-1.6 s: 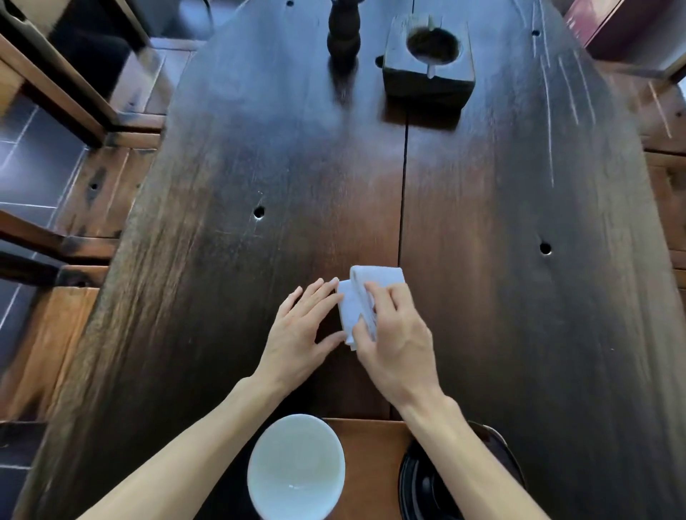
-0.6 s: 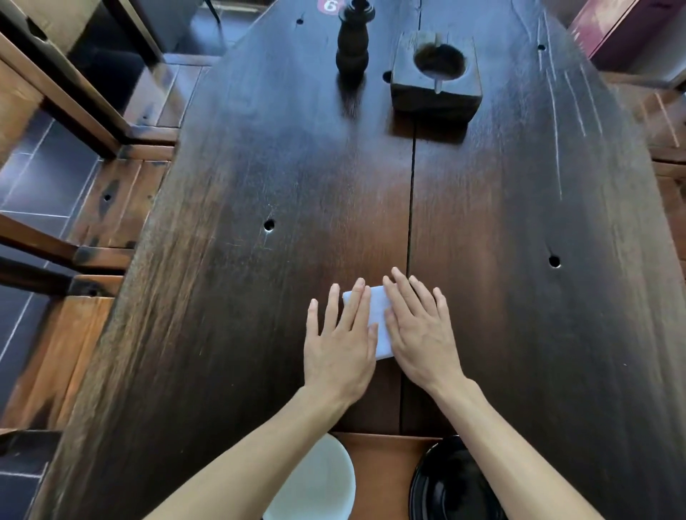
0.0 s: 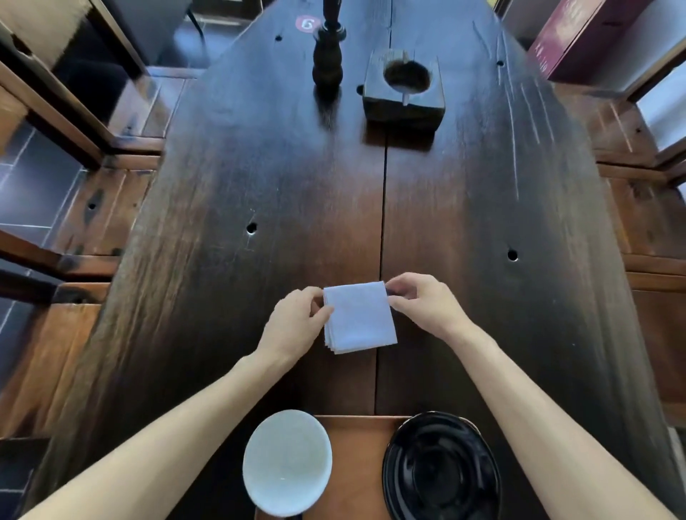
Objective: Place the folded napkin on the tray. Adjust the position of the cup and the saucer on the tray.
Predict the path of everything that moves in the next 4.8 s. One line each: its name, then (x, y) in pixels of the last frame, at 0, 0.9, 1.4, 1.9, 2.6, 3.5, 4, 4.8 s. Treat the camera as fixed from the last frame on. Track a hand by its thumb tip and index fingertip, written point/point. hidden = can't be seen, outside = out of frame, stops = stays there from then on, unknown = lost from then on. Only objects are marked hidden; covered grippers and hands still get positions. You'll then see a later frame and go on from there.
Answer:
folded white napkin: (359, 316) (372, 315) (410, 426) outside outside outside outside outside
left hand: (329, 306)/(325, 297) (346, 307)/(343, 323) (366, 423)/(362, 436) outside outside outside outside (242, 481)/(237, 514)
right hand: (389, 299)/(385, 286) (396, 313)/(401, 318) (449, 420)/(448, 419) outside outside outside outside (335, 483)/(339, 506)

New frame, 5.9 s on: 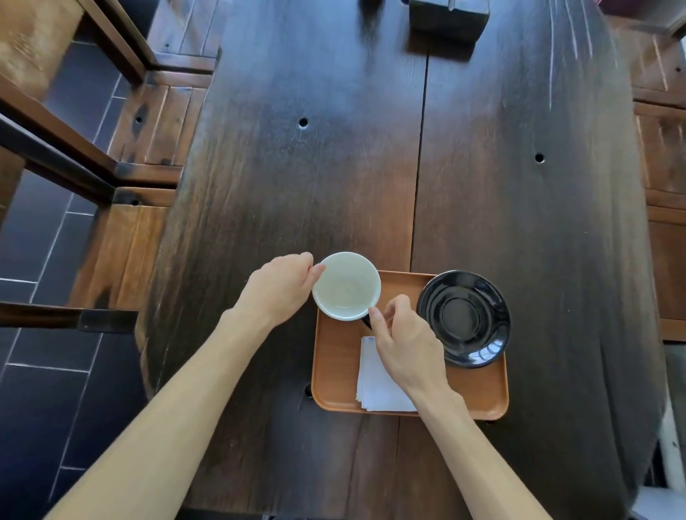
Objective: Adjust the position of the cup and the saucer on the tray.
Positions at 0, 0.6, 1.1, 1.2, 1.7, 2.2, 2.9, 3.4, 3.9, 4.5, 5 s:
left hand: (321, 259)/(304, 281) (316, 280)/(301, 307) (315, 266)/(301, 288) (315, 269)/(300, 291) (317, 270)/(302, 292) (315, 266)/(300, 289) (312, 268)/(296, 293) (423, 320)/(412, 342) (423, 297)/(419, 309) (421, 321)/(417, 324) (425, 293)/(424, 302)
right hand: (374, 306)/(387, 322) (382, 281)/(392, 296) (376, 301)/(384, 335) (377, 295)/(381, 328) (383, 295)/(387, 324) (373, 302)/(380, 333) (391, 289)/(393, 317) (510, 307)/(506, 331) (515, 332)/(527, 361) (515, 307)/(531, 338) (505, 334)/(521, 358)

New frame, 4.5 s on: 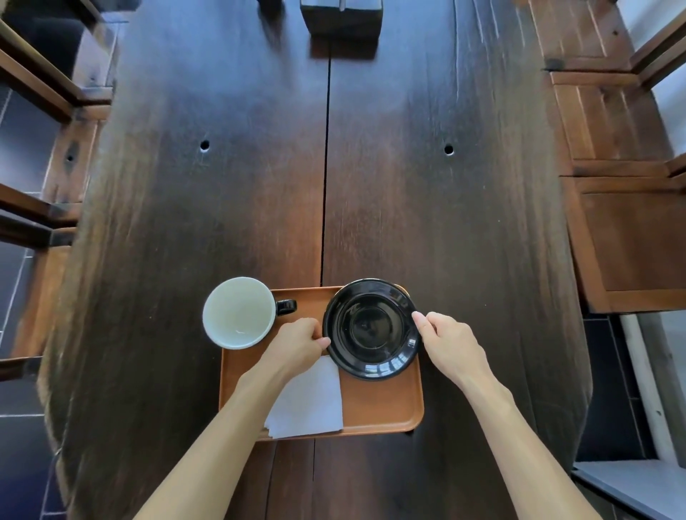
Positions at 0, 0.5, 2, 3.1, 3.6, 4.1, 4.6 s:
folded white napkin: (308, 399) (308, 399) (308, 399) (307, 384) stops
left hand: (328, 336)/(324, 340) (327, 307)/(328, 317) (332, 326)/(322, 342) (283, 392)/(274, 363) (280, 395)/(271, 346) (280, 421)/(277, 376) (276, 420)/(263, 370)
right hand: (420, 310)/(436, 341) (412, 340)/(428, 363) (417, 309)/(427, 335) (320, 396)/(325, 369) (322, 399)/(325, 352) (329, 413)/(316, 371) (329, 406)/(330, 366)

